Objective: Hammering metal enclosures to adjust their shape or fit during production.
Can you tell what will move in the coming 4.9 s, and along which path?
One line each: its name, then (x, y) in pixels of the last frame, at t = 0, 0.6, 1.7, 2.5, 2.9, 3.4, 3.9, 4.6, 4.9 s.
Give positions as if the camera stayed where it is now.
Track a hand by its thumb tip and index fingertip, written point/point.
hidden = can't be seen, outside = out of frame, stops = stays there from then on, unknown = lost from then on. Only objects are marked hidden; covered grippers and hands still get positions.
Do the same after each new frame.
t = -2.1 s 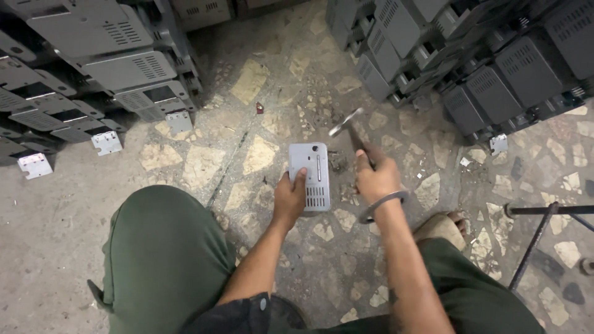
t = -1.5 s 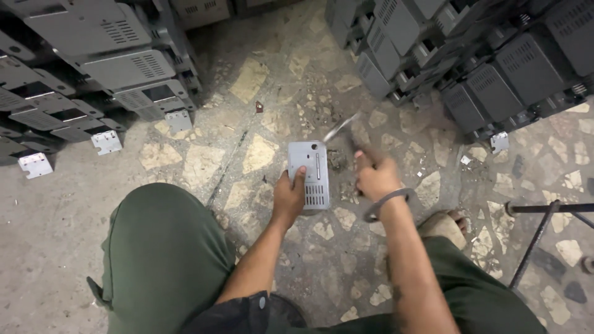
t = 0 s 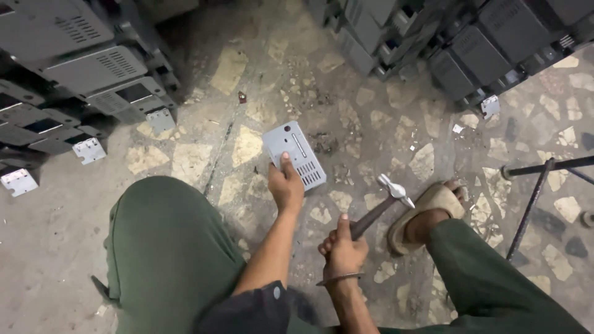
metal hammer with dark handle: (379, 210) (336, 204) (358, 192) (339, 202) (353, 197) (341, 199) (334, 201) (354, 200) (323, 196)
gray vented metal enclosure: (295, 158) (295, 153) (293, 154) (292, 153) (291, 151) (290, 152) (286, 156) (304, 189) (289, 159)
left hand: (285, 157)/(288, 162) (285, 154)/(288, 161) (283, 155)/(285, 162) (283, 153)/(286, 163) (281, 153)/(285, 161) (281, 152)/(285, 161) (295, 203)/(294, 187) (297, 155)/(296, 160) (271, 130)/(274, 136)
right hand: (343, 218)/(340, 231) (319, 221)/(318, 237) (340, 219)/(342, 225) (319, 223)/(320, 233) (325, 217)/(323, 230) (322, 218)/(320, 231) (315, 215)/(314, 229) (329, 216)/(329, 227) (304, 217)/(305, 231)

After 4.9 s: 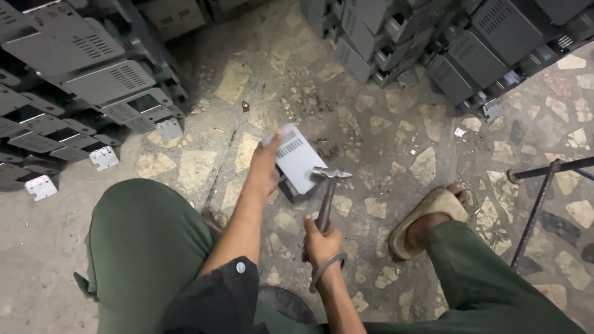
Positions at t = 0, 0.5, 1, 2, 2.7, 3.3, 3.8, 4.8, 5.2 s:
metal hammer with dark handle: (328, 196) (387, 191) (381, 187) (363, 179) (364, 194) (372, 205) (384, 186) (375, 139) (357, 155)
gray vented metal enclosure: (296, 161) (291, 165) (287, 166) (290, 160) (289, 158) (291, 158) (293, 158) (310, 178) (311, 177)
left hand: (276, 132)/(280, 138) (280, 151)/(281, 164) (276, 151)/(277, 163) (274, 149)/(279, 162) (276, 146)/(278, 157) (274, 147)/(281, 157) (280, 142)/(282, 156) (308, 162)/(292, 170) (308, 162)/(294, 172)
right hand: (309, 217)/(310, 231) (356, 205)/(354, 216) (353, 202)/(352, 213) (345, 202)/(346, 214) (341, 211)/(340, 223) (340, 211)/(336, 225) (355, 202)/(356, 214) (361, 165)/(369, 172) (355, 180)/(366, 179)

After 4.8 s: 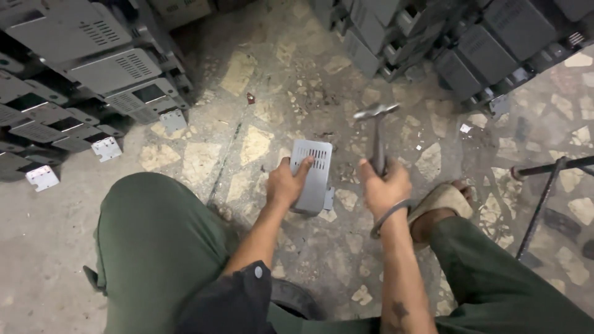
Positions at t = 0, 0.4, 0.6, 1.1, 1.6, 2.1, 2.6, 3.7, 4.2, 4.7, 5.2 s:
metal hammer with dark handle: (379, 137) (360, 153) (400, 136) (393, 137) (386, 150) (382, 131) (377, 113) hidden hidden outside hidden
gray vented metal enclosure: (311, 175) (311, 174) (311, 175) (312, 174) (311, 175) (312, 172) (315, 172) (274, 24) outside outside hidden
left hand: (310, 159)/(293, 167) (311, 159)/(296, 169) (310, 158)/(296, 170) (310, 158)/(296, 169) (309, 159)/(295, 170) (310, 156)/(297, 168) (313, 155)/(300, 168) (228, 43)/(249, 63) outside unknown
right hand: (365, 162)/(372, 170) (357, 178)/(368, 177) (379, 157)/(381, 165) (373, 159)/(375, 168) (364, 169)/(365, 178) (367, 151)/(372, 158) (367, 135)/(377, 138) unknown

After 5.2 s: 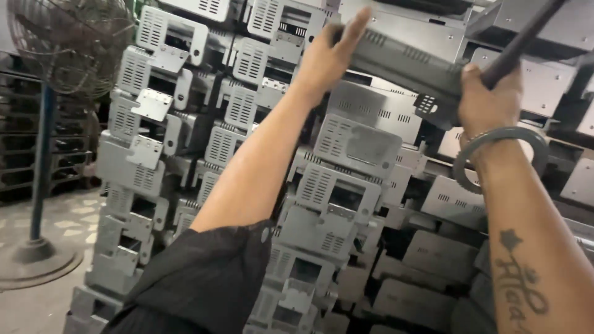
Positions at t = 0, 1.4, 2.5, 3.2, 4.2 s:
metal hammer with dark handle: (524, 39) outside outside outside outside
left hand: (361, 23)/(348, 38) outside outside outside outside
right hand: (472, 71)/(492, 60) outside outside outside outside

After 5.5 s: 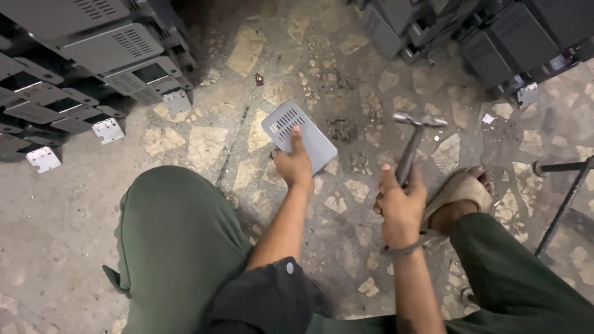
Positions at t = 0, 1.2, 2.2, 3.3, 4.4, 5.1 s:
metal hammer with dark handle: (410, 148) (363, 173) (382, 153) (380, 128) (370, 131) (409, 88)
gray vented metal enclosure: (300, 139) (298, 138) (299, 138) (318, 154) stops
left hand: (301, 126)/(303, 147) (299, 127)/(300, 144) (301, 125)/(300, 143) (324, 146)/(307, 150) stops
right hand: (387, 170)/(392, 168) (349, 189)/(350, 193) (370, 175)/(373, 175) (375, 147)/(387, 135) (372, 148)/(378, 136) (400, 113)/(412, 98)

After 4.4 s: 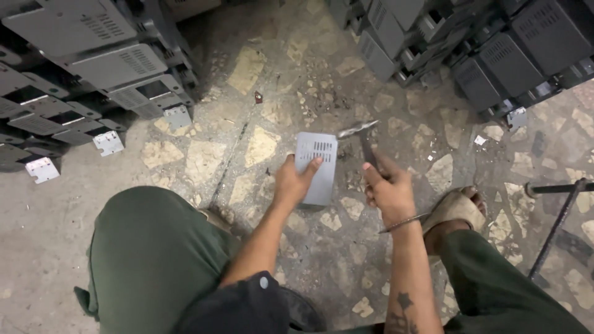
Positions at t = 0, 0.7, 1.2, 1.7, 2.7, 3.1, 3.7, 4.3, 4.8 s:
metal hammer with dark handle: (366, 148) (403, 107) (383, 131) (357, 155) (357, 204) (374, 188) (361, 184) (345, 182) (375, 159)
gray vented metal enclosure: (316, 168) (319, 168) (317, 167) (312, 166) (313, 164) (323, 175) (309, 187) (310, 168) (313, 167)
left hand: (321, 158)/(304, 163) (323, 159)/(306, 164) (322, 159)/(305, 163) (319, 157)/(302, 163) (304, 196)/(296, 187) (335, 166)/(325, 169) (290, 136)/(298, 149) (310, 149)/(295, 155) (309, 153)/(300, 165)
right hand: (367, 164)/(374, 152) (394, 131)/(406, 117) (373, 151)/(381, 142) (354, 169)/(363, 157) (349, 223)/(355, 210) (370, 207)/(376, 193) (361, 203)/(366, 190) (348, 198)/(352, 185) (372, 173)/(378, 168)

